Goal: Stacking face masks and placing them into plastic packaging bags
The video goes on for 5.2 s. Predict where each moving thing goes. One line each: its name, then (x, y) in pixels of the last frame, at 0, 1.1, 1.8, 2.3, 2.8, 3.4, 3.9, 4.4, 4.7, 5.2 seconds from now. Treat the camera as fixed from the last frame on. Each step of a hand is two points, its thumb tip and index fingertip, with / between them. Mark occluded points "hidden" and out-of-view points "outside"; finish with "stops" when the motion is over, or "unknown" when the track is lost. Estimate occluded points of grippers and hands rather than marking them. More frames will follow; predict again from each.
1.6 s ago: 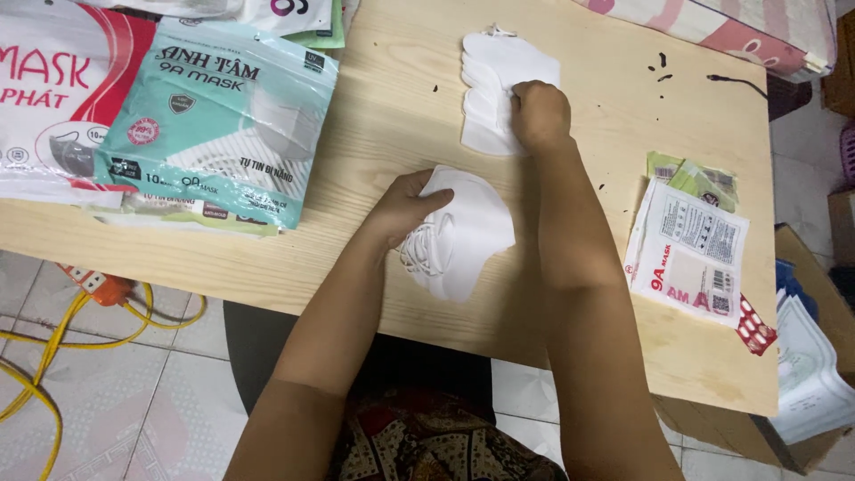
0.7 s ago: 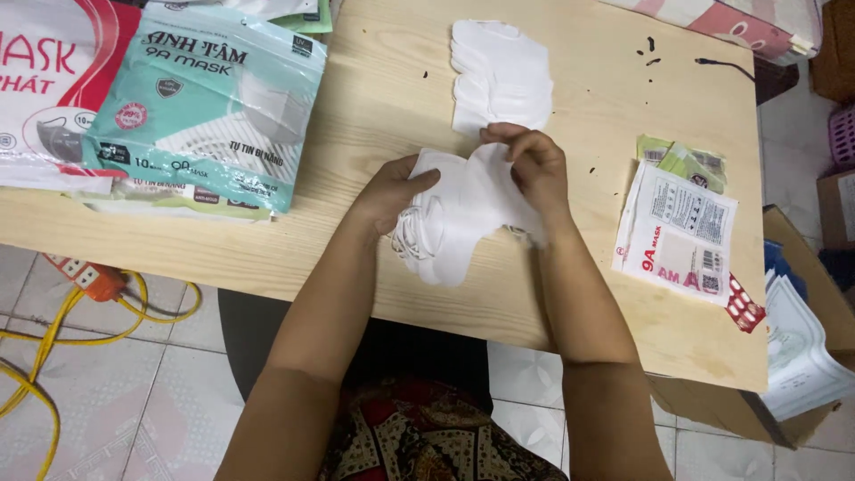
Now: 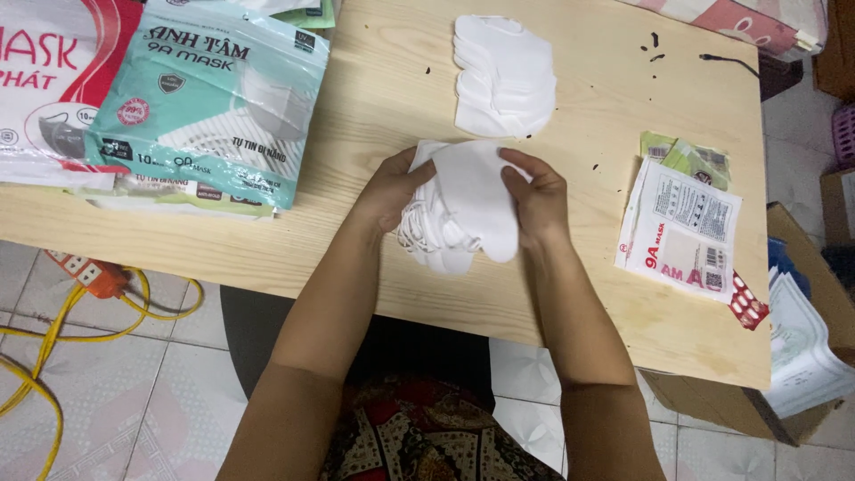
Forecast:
stack of white face masks: (438, 220) (449, 212) (476, 187) (480, 176) (474, 193) (456, 200) (463, 212) (445, 181) (431, 196) (439, 198)
left hand: (442, 158)/(442, 148) (435, 156)/(440, 146) (408, 154)/(441, 114) (417, 160)/(451, 140) (419, 157)/(447, 139) (458, 176)/(455, 154) (465, 199)/(466, 161) (413, 137)/(433, 114) (404, 140)/(429, 159) (430, 127)/(451, 157)
right hand: (504, 172)/(505, 152) (468, 204)/(467, 174) (462, 196)/(476, 162) (458, 192)/(475, 172) (459, 203)/(471, 176) (483, 188)/(470, 164) (484, 198)/(489, 175) (439, 212)/(453, 192) (448, 220)/(444, 192) (460, 200)/(466, 161)

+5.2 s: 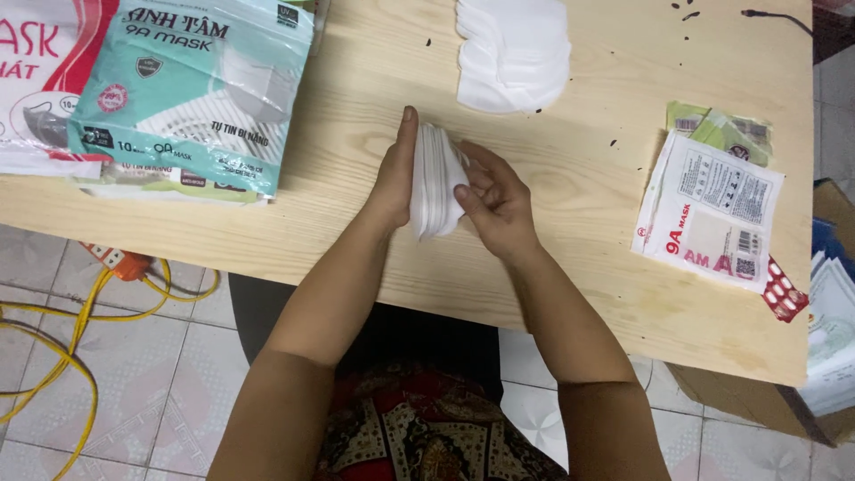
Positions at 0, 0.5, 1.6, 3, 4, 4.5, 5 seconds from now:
right hand: (457, 182)/(464, 140) (443, 207)/(447, 177) (459, 190)/(450, 169) (459, 192)/(449, 171) (445, 203)/(448, 162) (450, 196)/(458, 157) (460, 196)/(460, 156)

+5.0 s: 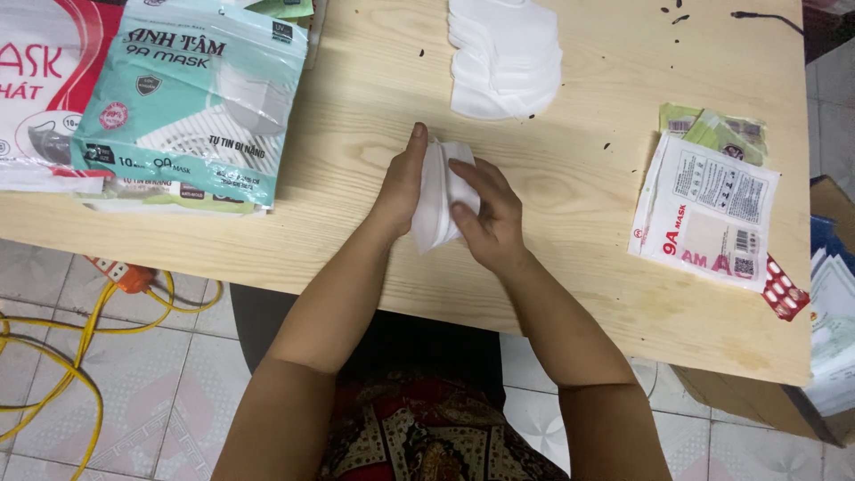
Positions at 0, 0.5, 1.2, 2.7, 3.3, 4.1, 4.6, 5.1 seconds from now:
stack of white face masks: (438, 194) (440, 195) (445, 134) (533, 205) (508, 212) (500, 206) (480, 198) (520, 202)
white 9A mask plastic bag: (705, 211) (705, 211) (705, 211) (705, 211) (704, 210) (702, 219) (674, 152) (430, 103)
left hand: (426, 124)/(440, 146) (435, 135)/(428, 146) (446, 176)/(446, 152) (551, 257)/(550, 255) (659, 199)/(645, 174) (662, 198)/(650, 174) (666, 120)/(670, 104) (362, 125)/(360, 65)
right hand: (454, 202)/(453, 163) (450, 206)/(478, 142) (484, 180)/(503, 135) (541, 218)/(541, 199) (582, 219)/(577, 193) (564, 220)/(560, 187) (530, 230)/(526, 204) (546, 225)/(547, 193)

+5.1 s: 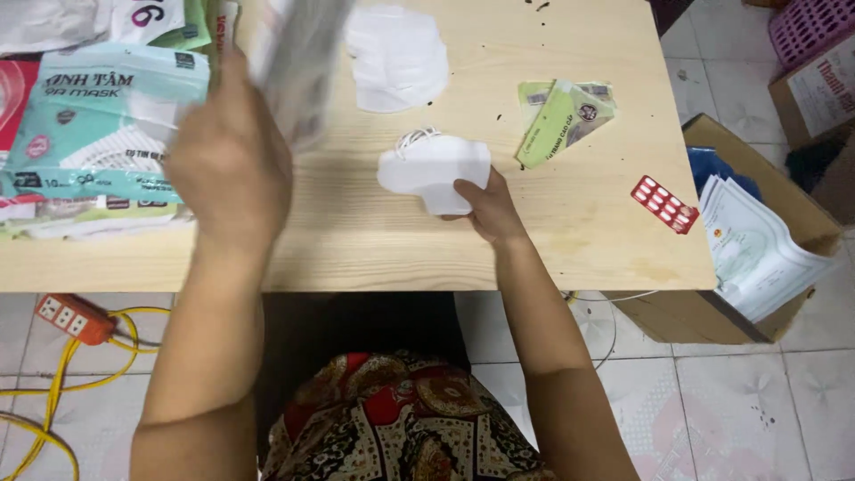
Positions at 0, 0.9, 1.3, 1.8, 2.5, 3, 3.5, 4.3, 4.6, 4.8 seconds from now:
stack of white face masks: (434, 170) (419, 213) (421, 225) (417, 213) hidden hidden hidden hidden hidden hidden
white 9A mask plastic bag: (294, 67) (335, 201) (330, 176) (372, 173) (368, 210) (395, 266) (391, 215) (416, 201) (433, 163) (380, 180)
left hand: (243, 91)/(229, 43) (391, 206)/(392, 186) (379, 205)/(376, 173) (403, 216)/(399, 177) (432, 250)/(437, 226) (385, 219)/(357, 156) (326, 204)/(340, 214) (361, 251)/(363, 247) (340, 277)/(329, 231) (358, 227)/(354, 217)
right hand: (457, 183)/(458, 160) (440, 225)/(448, 201) (432, 235)/(430, 201) (417, 213)/(428, 193) (430, 206)/(433, 188) (460, 188)/(461, 172) (447, 197)/(457, 159) (457, 169)/(459, 156) (483, 144)/(485, 137) (429, 154)/(428, 149)

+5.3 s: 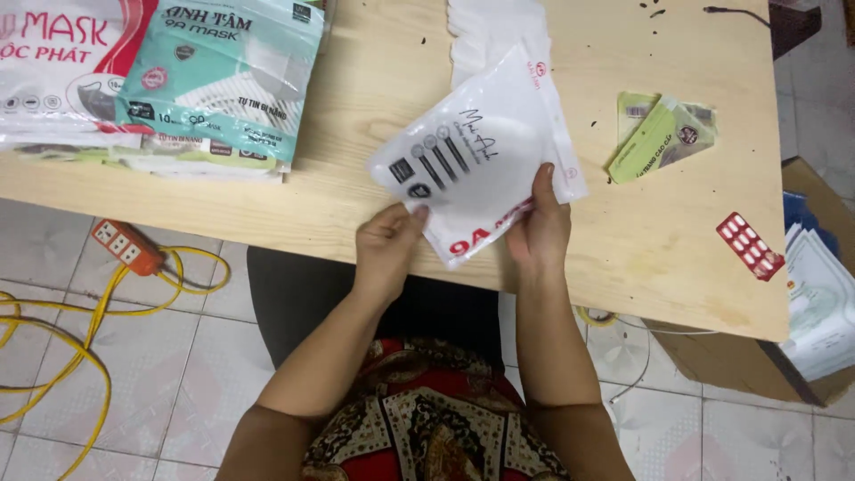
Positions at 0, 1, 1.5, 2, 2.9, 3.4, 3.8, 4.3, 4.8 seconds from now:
white 9A mask plastic bag: (481, 154) (453, 192) (437, 228) (379, 31) (148, 22) stops
small bunch of white face masks: hidden hidden hidden hidden hidden hidden (492, 54) (491, 55) (535, 39)
left hand: (421, 210)/(423, 204) (421, 209)/(388, 185) (387, 180)/(385, 182) (392, 185)/(391, 179) (386, 188)/(386, 187) (387, 188)/(389, 185) (390, 187)/(392, 183) stops
right hand: (548, 156)/(537, 155) (564, 195)/(502, 172) (463, 256)/(467, 229) (389, 64)/(416, 35) (409, 5)/outside (505, 82)/(518, 40) (501, 61)/(507, 36) (511, 58)/(508, 40) (561, 27)/(564, 15)

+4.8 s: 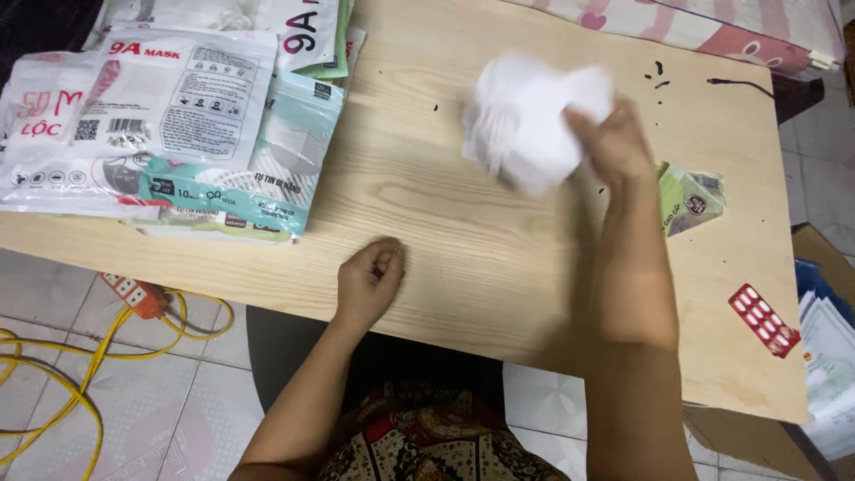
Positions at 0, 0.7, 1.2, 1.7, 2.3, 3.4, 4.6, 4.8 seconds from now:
small bunch of white face masks: (541, 131) (488, 212) (478, 228) (492, 200) (477, 218) stops
white folded face mask: hidden hidden (424, 292) (421, 296) (419, 286) (422, 301) (414, 287) (405, 299)
white folded face mask: hidden hidden hidden hidden (498, 243) (442, 284) (431, 269) hidden
white folded face mask: hidden hidden hidden hidden hidden (495, 202) (488, 271) (453, 283)
left hand: (401, 253)/(401, 249) (401, 200)/(409, 191) (400, 256)/(415, 247) (409, 262)/(401, 261) (413, 246)/(422, 245) (409, 254)/(418, 248) (411, 248)/(422, 251) (406, 247)/(415, 252)
right hand: (566, 110)/(569, 98) (531, 174)/(521, 164) (496, 200)/(517, 184) (519, 183)/(542, 144) (529, 220)/(531, 217) (512, 207)/(548, 168) (531, 222)/(542, 213) (485, 245)/(489, 238)

